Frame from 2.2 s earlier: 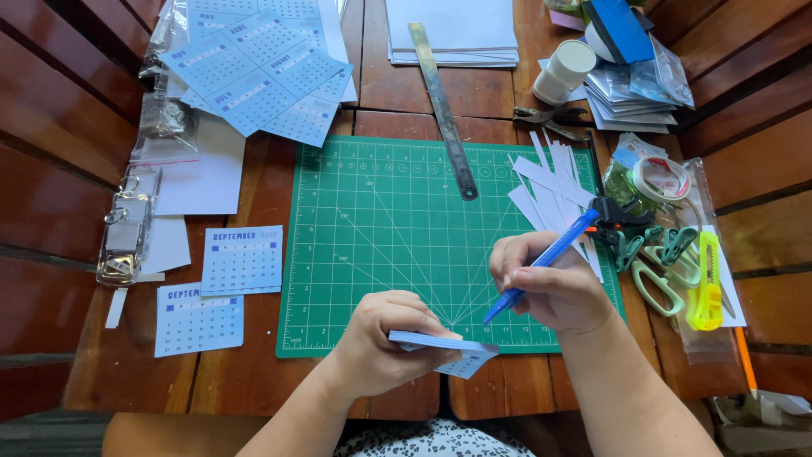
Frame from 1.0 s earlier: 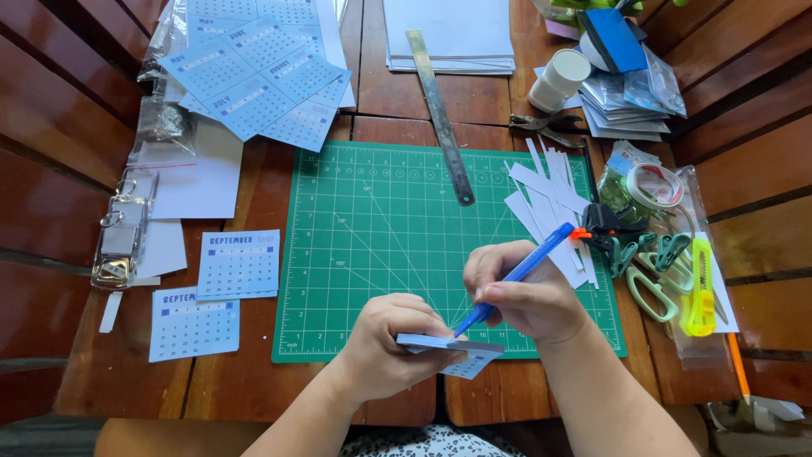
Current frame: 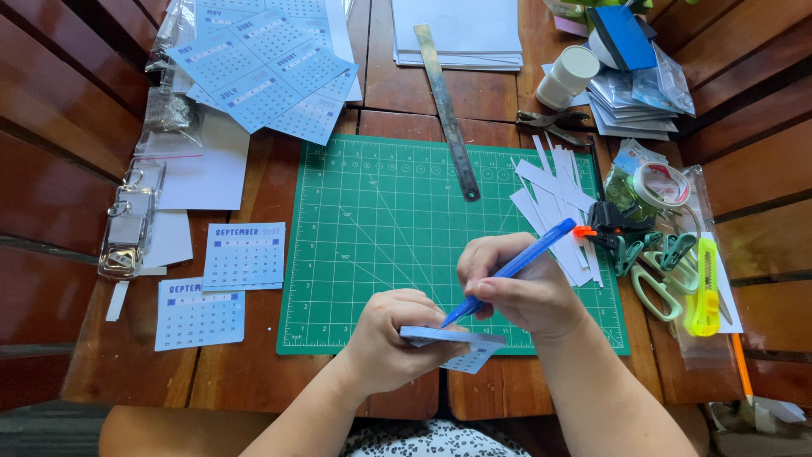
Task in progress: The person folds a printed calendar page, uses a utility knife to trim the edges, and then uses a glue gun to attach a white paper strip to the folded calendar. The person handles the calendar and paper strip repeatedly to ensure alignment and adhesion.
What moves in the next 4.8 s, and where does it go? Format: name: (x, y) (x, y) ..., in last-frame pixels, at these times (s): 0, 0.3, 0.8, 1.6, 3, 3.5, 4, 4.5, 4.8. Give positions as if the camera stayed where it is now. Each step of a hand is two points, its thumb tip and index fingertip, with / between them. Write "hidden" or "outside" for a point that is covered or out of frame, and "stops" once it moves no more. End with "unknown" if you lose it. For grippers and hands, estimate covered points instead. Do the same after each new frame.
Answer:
stack of blue mini calendar pages (January on top): (462, 345) (461, 346) (462, 346) (452, 334) (444, 334) (438, 364) (440, 374) (435, 369) (442, 374)
blue utility knife: (510, 270) (519, 265) (504, 267) (603, 267) (513, 313) (537, 259) (503, 275) (517, 273) (503, 275)
left hand: (471, 349)/(453, 347) (466, 350)/(459, 341) (471, 350)/(463, 341) (459, 334)/(450, 330) (435, 308)/(436, 313) (426, 316)/(430, 326) (428, 323)/(428, 333) stops
right hand: (477, 286)/(473, 291) (484, 277)/(482, 285) (465, 283)/(465, 288) (544, 261)/(520, 273) (471, 328)/(475, 322) (527, 255)/(507, 247) (484, 277)/(467, 271) (493, 272)/(480, 270) (483, 275)/(466, 268)

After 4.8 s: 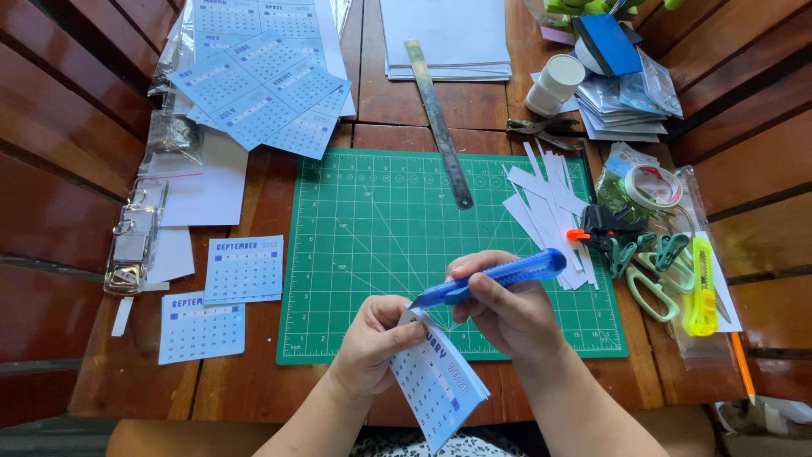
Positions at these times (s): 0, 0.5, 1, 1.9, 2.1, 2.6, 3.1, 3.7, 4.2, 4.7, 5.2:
stack of blue mini calendar pages (January on top): (438, 378) (432, 379) (423, 344) (408, 300) (406, 299) (432, 300) (441, 306) (442, 336) (452, 243) (448, 257) (445, 256)
blue utility knife: (491, 279) (495, 275) (515, 244) (494, 177) (498, 164) (501, 180) stops
left hand: (423, 329)/(422, 337) (421, 330)/(425, 336) (406, 303)/(411, 307) (393, 269)/(397, 275) (392, 272)/(395, 276) (412, 279)/(409, 259) (415, 287)/(420, 269) (426, 317)/(435, 301) (445, 288)/(431, 248) (434, 262)/(440, 261) (422, 261)/(444, 227)
right hand: (475, 280)/(458, 273) (479, 271)/(464, 271) (487, 241)/(486, 250) (488, 175)/(492, 167) (484, 178)/(494, 163) (445, 288)/(442, 251) (457, 279)/(444, 264) (457, 314)/(442, 299) (464, 242)/(468, 241) (463, 264)/(468, 232) (465, 260)/(456, 248)

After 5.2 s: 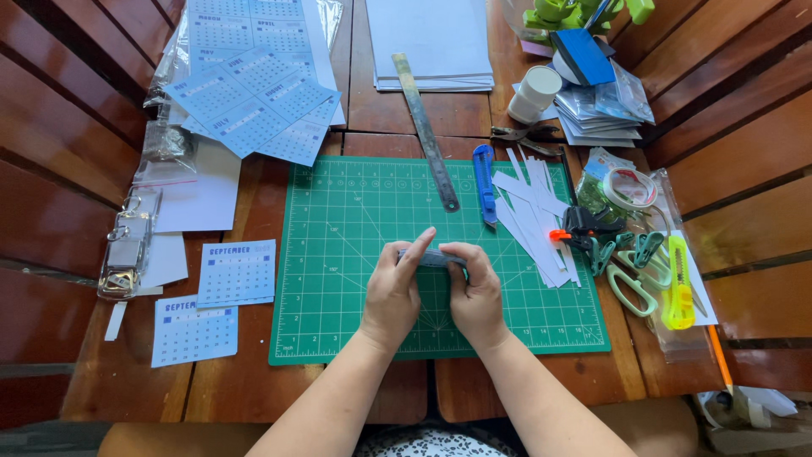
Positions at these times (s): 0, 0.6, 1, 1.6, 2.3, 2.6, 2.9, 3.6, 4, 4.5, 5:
stack of blue mini calendar pages (January on top): (433, 258) (436, 258) (432, 261) (432, 258) (426, 255) (422, 257) (429, 264) (396, 270) (419, 295) stops
left hand: (410, 263)/(431, 229) (418, 266)/(431, 252) (417, 263)/(430, 251) (409, 267)/(426, 254) (418, 267)/(403, 247) (425, 268)/(397, 253) (433, 283)/(416, 267) (393, 244)/(392, 264) (414, 285)/(410, 242) (415, 279)/(414, 263) (408, 275)/(406, 263)
right hand: (452, 261)/(443, 249) (447, 262)/(439, 248) (446, 263)/(438, 253) (443, 263)/(436, 251) (442, 263)/(460, 231) (442, 255)/(465, 234) (446, 252)/(459, 231) (424, 269)/(426, 249) (437, 276)/(433, 256) (434, 277)/(427, 259) (438, 274)/(425, 262)

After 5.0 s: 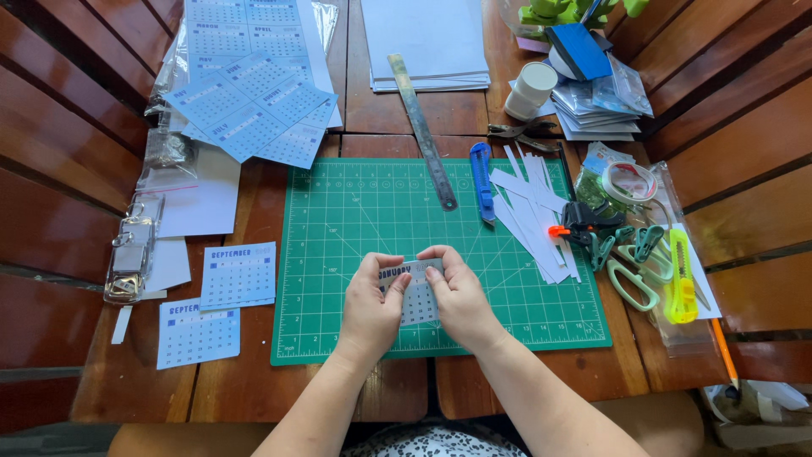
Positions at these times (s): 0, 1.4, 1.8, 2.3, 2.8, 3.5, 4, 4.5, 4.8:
stack of blue mini calendar pages (January on top): (414, 292) (427, 265) (407, 267) (372, 265) (374, 265) (374, 266) (383, 269) (375, 274) (371, 275)
wide white paper strip: (532, 228) (532, 228) (532, 228) (533, 234) (533, 233) (526, 218) (417, 248) (400, 260) (400, 267)
left hand: (406, 274)/(404, 263) (428, 276)/(417, 266) (408, 260)/(394, 255) (372, 253)/(364, 251) (375, 253)/(368, 251) (375, 252)/(368, 250) (388, 261)/(376, 257) (385, 262)/(375, 259) (384, 263)/(371, 260)
right hand: (436, 273)/(423, 261) (453, 255)/(452, 241) (431, 273)/(438, 263) (545, 278)/(557, 262) (552, 269)/(562, 248) (561, 268)/(567, 247) (440, 285)/(444, 275) (416, 292)/(419, 276) (416, 306)/(413, 280)

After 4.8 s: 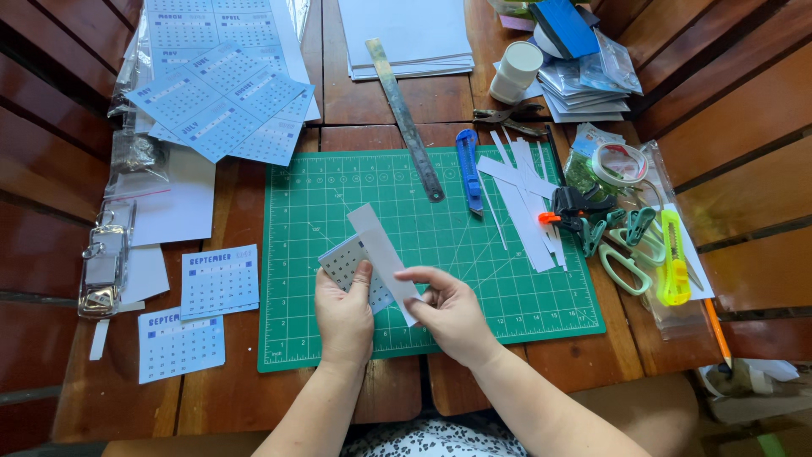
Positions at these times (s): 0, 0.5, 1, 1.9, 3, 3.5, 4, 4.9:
stack of blue mini calendar pages (January on top): (357, 273) (356, 275) (351, 273) (360, 276) (417, 277) (421, 261) (417, 255) (414, 256)
wide white paper strip: (386, 264) (387, 274) (383, 277) (393, 277) (418, 274) hidden hidden (408, 268)
left hand: (369, 260)/(356, 258) (364, 261)/(351, 257) (363, 261)/(343, 256) (376, 264)/(355, 260) (400, 276)/(395, 280) (395, 264)/(401, 231) (388, 273)/(406, 241) (387, 257)/(400, 257)
right hand: (405, 302)/(400, 275) (407, 311)/(394, 273) (404, 315)/(389, 273) (396, 278)/(398, 259) (418, 281)/(410, 272) (434, 265)/(434, 247) (438, 261)/(424, 244) (434, 262)/(425, 241)

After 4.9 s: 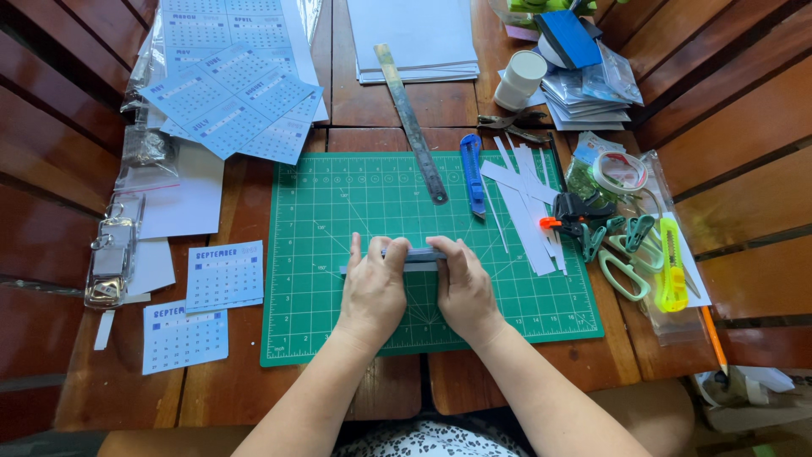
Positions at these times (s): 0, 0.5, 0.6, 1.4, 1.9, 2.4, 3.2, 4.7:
stack of blue mini calendar pages (January on top): (419, 255) (417, 252) (417, 251) (419, 249) (419, 244) (416, 246) (419, 294) (356, 287)
left hand: (392, 256)/(405, 256) (388, 252)/(405, 250) (391, 256)/(407, 250) (399, 259)/(414, 237) (394, 252)/(409, 248) (395, 250)/(405, 247) (404, 306)/(413, 292) (362, 272)/(362, 266)
right hand: (438, 262)/(430, 241) (434, 254)/(430, 246) (434, 253)/(428, 245) (423, 256)/(423, 243) (425, 247)/(425, 242) (424, 250)/(423, 240) (433, 291)/(414, 231) (397, 288)/(393, 272)

